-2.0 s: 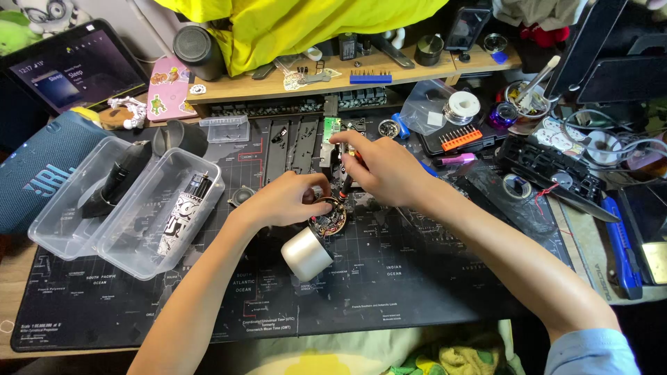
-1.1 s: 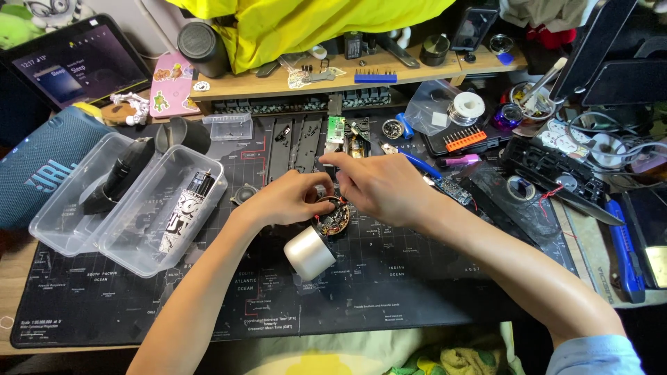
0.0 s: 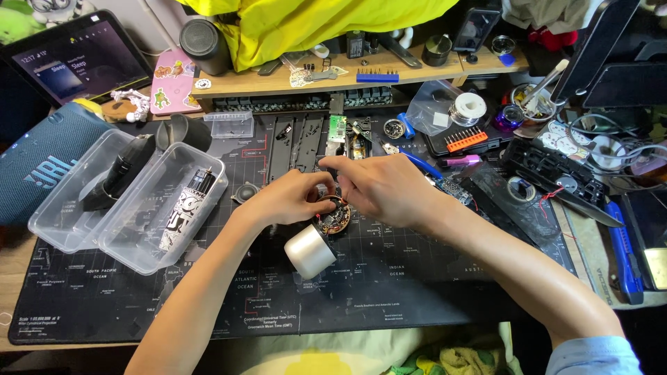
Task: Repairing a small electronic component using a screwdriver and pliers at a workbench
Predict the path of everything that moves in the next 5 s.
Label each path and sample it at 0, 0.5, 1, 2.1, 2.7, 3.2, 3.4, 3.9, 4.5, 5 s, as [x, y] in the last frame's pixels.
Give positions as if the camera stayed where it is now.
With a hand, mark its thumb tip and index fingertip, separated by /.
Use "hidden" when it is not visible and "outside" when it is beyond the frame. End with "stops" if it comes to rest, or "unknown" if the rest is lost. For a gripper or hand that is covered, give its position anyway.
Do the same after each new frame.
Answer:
right hand: [346, 176]/[323, 158] [346, 176]/[321, 158] [346, 172]/[334, 161] [346, 177]/[330, 166] [339, 206]/[326, 199] [336, 199]/[324, 189] [338, 204]/[328, 195] [336, 204]/[331, 196] [337, 202]/[324, 189] [349, 205]/[322, 189]

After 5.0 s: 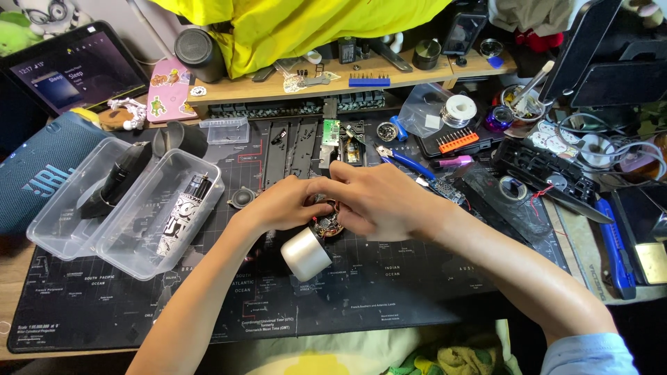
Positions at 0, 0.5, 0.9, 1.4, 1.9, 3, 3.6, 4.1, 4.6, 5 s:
orange and black precision screwdriver: hidden hidden [338, 198] [348, 174] [385, 141] [392, 157] [402, 157] [392, 169] [391, 171] [400, 158]
left hand: [331, 208]/[331, 201] [332, 209]/[331, 200] [333, 210]/[329, 199] [336, 203]/[336, 193] [344, 188]/[344, 185] [324, 199]/[325, 195] [352, 190]/[353, 180] [345, 194]/[358, 176] [342, 195]/[357, 174] [349, 192]/[355, 176]
right hand: [342, 207]/[315, 192] [334, 205]/[325, 200] [346, 196]/[327, 192] [354, 171]/[331, 159] [389, 137]/[364, 120] [394, 157]/[388, 153] [390, 157]/[395, 153] [379, 170]/[385, 166] [375, 171]/[383, 168] [388, 158]/[396, 158]

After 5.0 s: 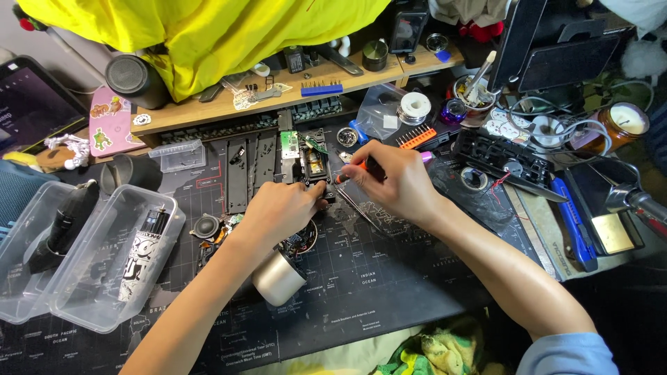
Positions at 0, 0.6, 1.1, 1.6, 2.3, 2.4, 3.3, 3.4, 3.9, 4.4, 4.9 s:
orange and black precision screwdriver: [356, 168] [365, 154] [368, 151] [364, 155] [352, 172] [351, 171] [339, 174] [342, 173] [350, 164] [347, 171] [340, 174]
left hand: [316, 203]/[320, 186] [313, 193]/[315, 187] [305, 192]/[309, 190] [300, 195]/[309, 184] [302, 191]/[304, 187] [285, 191]/[286, 189] [282, 222]/[279, 223] stops
right hand: [344, 169]/[353, 167] [363, 139]/[367, 150] [370, 130]/[371, 142] [362, 140]/[366, 149] [345, 163]/[350, 165] [352, 161]/[352, 163] [338, 168]/[342, 170] [339, 167]/[344, 170] [356, 152]/[356, 155] [344, 163]/[351, 164] [337, 171]/[342, 170]

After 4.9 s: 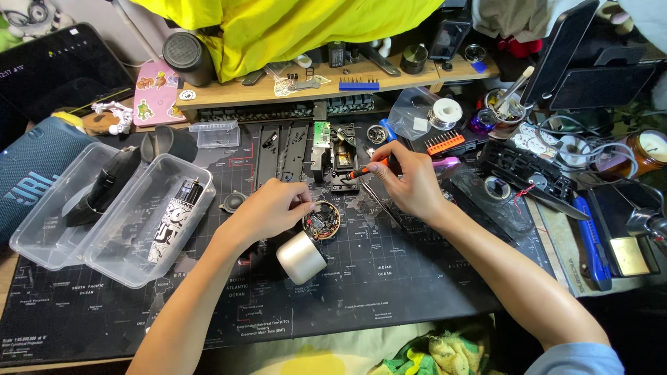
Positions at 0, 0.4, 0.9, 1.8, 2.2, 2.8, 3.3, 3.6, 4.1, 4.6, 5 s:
orange and black precision screwdriver: [371, 167] [371, 169] [383, 156] [421, 136] [391, 156] [362, 202] [353, 217] [354, 218] [358, 194] [359, 186] [361, 181]
left hand: [308, 205]/[306, 208] [309, 206]/[306, 208] [317, 191]/[324, 178] [333, 169]/[333, 166] [311, 207]/[310, 202] [314, 210]/[311, 207] stops
right hand: [369, 163]/[374, 163] [365, 165]/[371, 164] [390, 144]/[388, 150] [441, 113]/[424, 126] [408, 134]/[394, 143] [363, 206]/[361, 198] [355, 238]/[353, 223] [355, 241]/[354, 225] [366, 195]/[360, 194] [363, 179]/[360, 183] [370, 163]/[364, 173]

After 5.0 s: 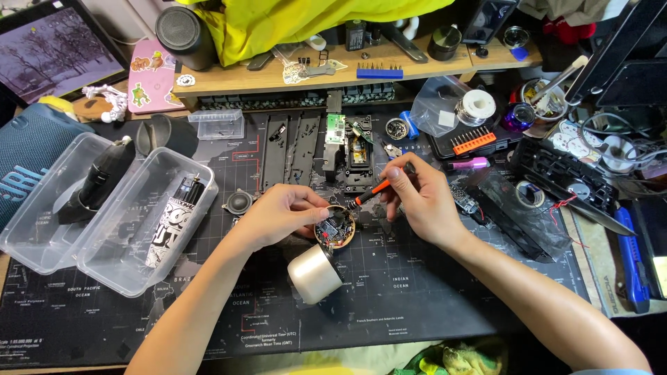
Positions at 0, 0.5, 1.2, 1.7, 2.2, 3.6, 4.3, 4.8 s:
orange and black precision screwdriver: [380, 186] [378, 185] [378, 189] [380, 190] [375, 197] [372, 206] stops
right hand: [392, 168]/[384, 177] [384, 163]/[377, 178] [389, 181]/[381, 183] [390, 187]/[379, 184] [384, 187]/[376, 191] [374, 206]/[368, 205] [383, 205]/[368, 208] [383, 203]/[371, 206]

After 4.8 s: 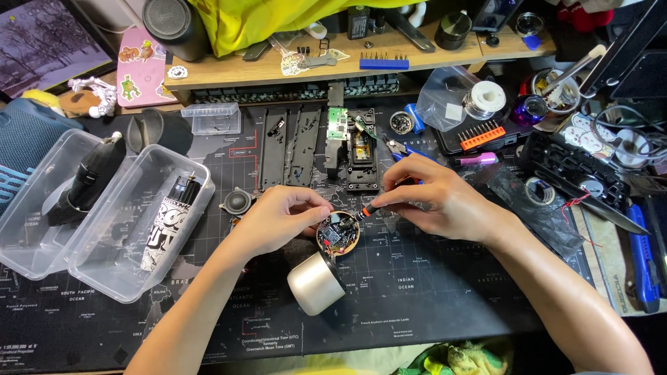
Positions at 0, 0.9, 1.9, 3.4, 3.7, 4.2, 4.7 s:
orange and black precision screwdriver: [377, 205] [369, 217] [375, 212] [429, 191] [389, 213] [389, 222] [376, 231]
right hand: [388, 203]/[376, 206] [393, 221]/[382, 223] [390, 213]/[369, 206] [411, 202]/[451, 136] [374, 226]/[389, 181] [373, 224]/[377, 201] [362, 237]/[364, 216]

